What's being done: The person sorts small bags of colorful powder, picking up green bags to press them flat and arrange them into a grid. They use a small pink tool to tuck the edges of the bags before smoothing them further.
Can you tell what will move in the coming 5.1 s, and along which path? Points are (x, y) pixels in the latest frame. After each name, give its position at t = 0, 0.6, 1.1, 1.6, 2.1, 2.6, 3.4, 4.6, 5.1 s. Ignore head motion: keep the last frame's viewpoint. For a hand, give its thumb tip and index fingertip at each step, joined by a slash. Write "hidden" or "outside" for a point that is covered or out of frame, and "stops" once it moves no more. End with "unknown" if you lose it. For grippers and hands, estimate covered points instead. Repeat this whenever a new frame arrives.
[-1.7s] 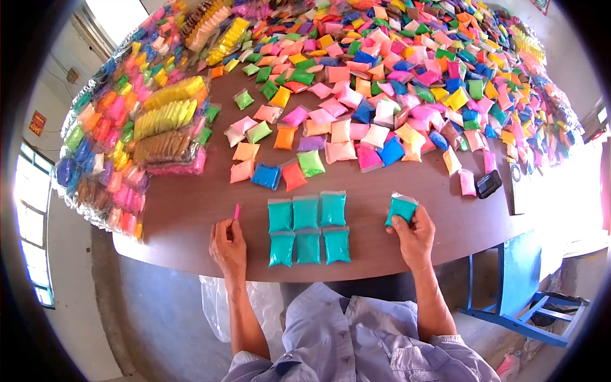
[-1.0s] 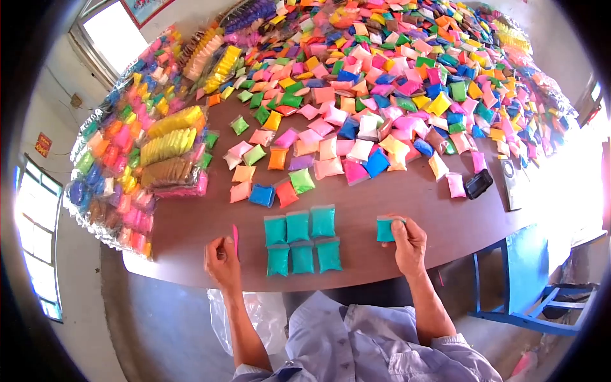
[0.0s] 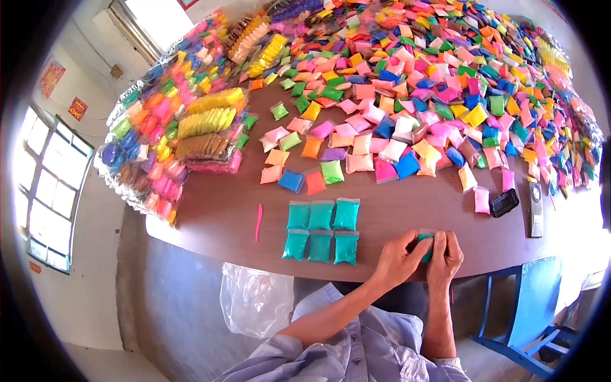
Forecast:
teal powder bag: (426, 246) (428, 240) (432, 234) (436, 234) (427, 243) (421, 246) (421, 246) (421, 242) (428, 237)
left hand: (427, 241)/(418, 245) (427, 240)/(420, 242) (428, 242)/(423, 243) (428, 243)/(425, 240) (423, 242)/(422, 243) (420, 237)/(421, 235) (417, 234)/(418, 236) (424, 240)/(423, 236) (424, 241)/(420, 243)

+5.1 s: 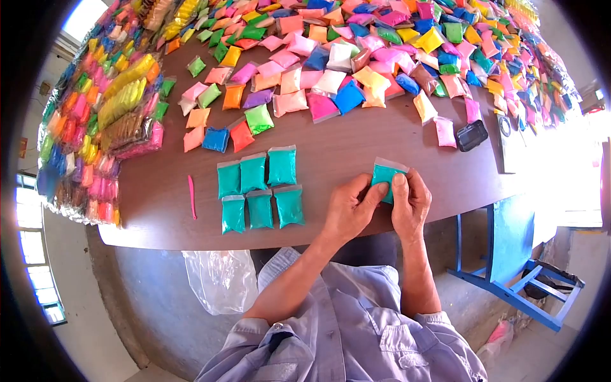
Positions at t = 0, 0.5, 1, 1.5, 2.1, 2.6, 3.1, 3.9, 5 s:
teal powder bag: (387, 180) (389, 175) (385, 172) (389, 177) (384, 189) (381, 194) (381, 190) (392, 179) (387, 175)
left hand: (383, 186)/(379, 189) (383, 186)/(380, 182) (384, 186)/(381, 178) (382, 186)/(381, 177) (380, 182)/(383, 175) (377, 181)/(378, 183) stops

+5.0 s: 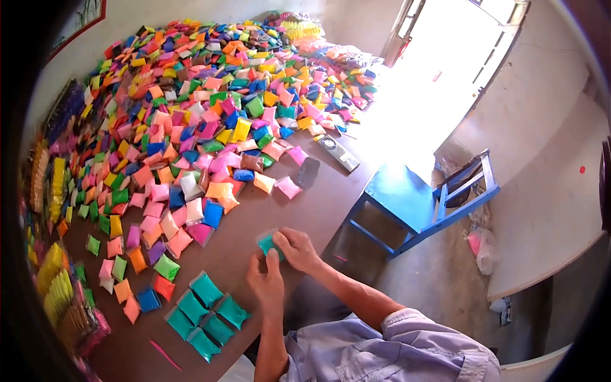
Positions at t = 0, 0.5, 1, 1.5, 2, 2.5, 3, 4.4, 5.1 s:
teal powder bag: (270, 244) (269, 252) (273, 259) (273, 263) (270, 262) (265, 258) (262, 251) (281, 240) (270, 265)
left hand: (270, 251)/(272, 253) (267, 250)/(270, 249) (261, 251)/(267, 254) (266, 249)/(270, 254) (260, 251)/(267, 263) (269, 251)/(268, 252) (268, 255)/(266, 256) (194, 350)/(190, 347) (164, 355)/(159, 358)
right hand: (275, 234)/(279, 243) (276, 243)/(276, 246) (278, 245)/(277, 244) (275, 243)/(279, 246) (274, 239)/(275, 244) (274, 239)/(272, 242) (273, 241)/(276, 246) (278, 241)/(287, 239) (283, 282)/(271, 266)

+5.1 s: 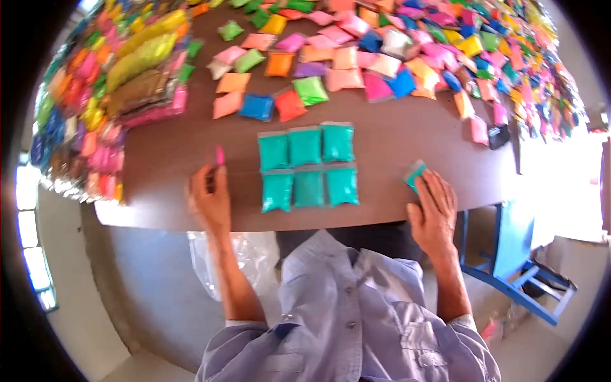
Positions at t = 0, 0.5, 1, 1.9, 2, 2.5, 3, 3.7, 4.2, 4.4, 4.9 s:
teal powder bag: (416, 178) (427, 183) (427, 183) (337, 192) (325, 190) (310, 185) stops
small pink plastic tool: (221, 167) (217, 166) (218, 167) (218, 168) (219, 168) (219, 166) (218, 169) (216, 175) (210, 177) (212, 175) (213, 173)
left hand: (219, 170)/(211, 169) (216, 169)/(213, 168) (214, 169)/(212, 168) (215, 171)/(212, 171) (214, 170)/(212, 171) (214, 169)/(211, 169) (212, 171)/(210, 170) (204, 168)/(204, 170) (203, 164)/(197, 164) (209, 160)/(198, 158) (213, 155)/(201, 155)
right hand: (414, 205)/(421, 181) (432, 192)/(441, 180) (428, 204)/(437, 187) (345, 214)/(346, 205) (334, 209)/(332, 204) (314, 207)/(311, 201) (343, 202)/(344, 194) (469, 155)/(472, 149) (529, 115)/(531, 112) (535, 109)/(535, 107) (521, 85)/(521, 87)

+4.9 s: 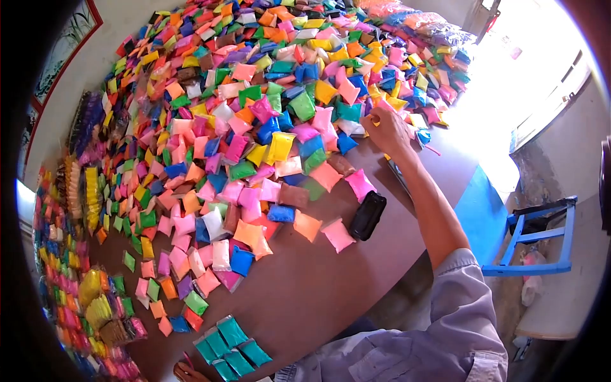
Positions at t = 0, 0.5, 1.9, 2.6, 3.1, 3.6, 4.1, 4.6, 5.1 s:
teal powder bag: (348, 112) (366, 132) (282, 371) (299, 363) (303, 368) (308, 334) (307, 321) stops
left hand: (181, 363)/(176, 362) (181, 363)/(178, 363) (281, 375)/(283, 369) (300, 367)/(300, 360) (298, 366)/(299, 359) (303, 336)/(307, 332) (308, 325)/(308, 321) stops
right hand: (364, 122)/(369, 118) (371, 138)/(377, 138) (291, 371)/(285, 359) (302, 360)/(299, 355) (306, 363)/(301, 358) (312, 323)/(310, 321) (308, 310)/(310, 307) stops

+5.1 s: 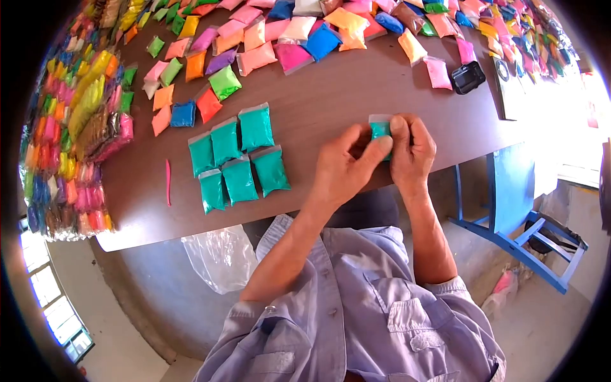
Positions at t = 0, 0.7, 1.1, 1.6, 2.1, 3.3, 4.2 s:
teal powder bag: (381, 135) (375, 145) (375, 145) (376, 141) (374, 144) (374, 123) (380, 138)
left hand: (386, 141)/(379, 136) (370, 133)/(368, 132) (372, 134)/(370, 131) (368, 133)/(367, 132) (365, 131)/(364, 129) (380, 142)/(377, 134) (377, 137)/(374, 137)
right hand: (396, 118)/(391, 122) (382, 129)/(382, 128) (384, 127)/(384, 127) (382, 132)/(383, 134) (379, 129)/(379, 130) (387, 125)/(382, 119) (386, 130)/(386, 133)

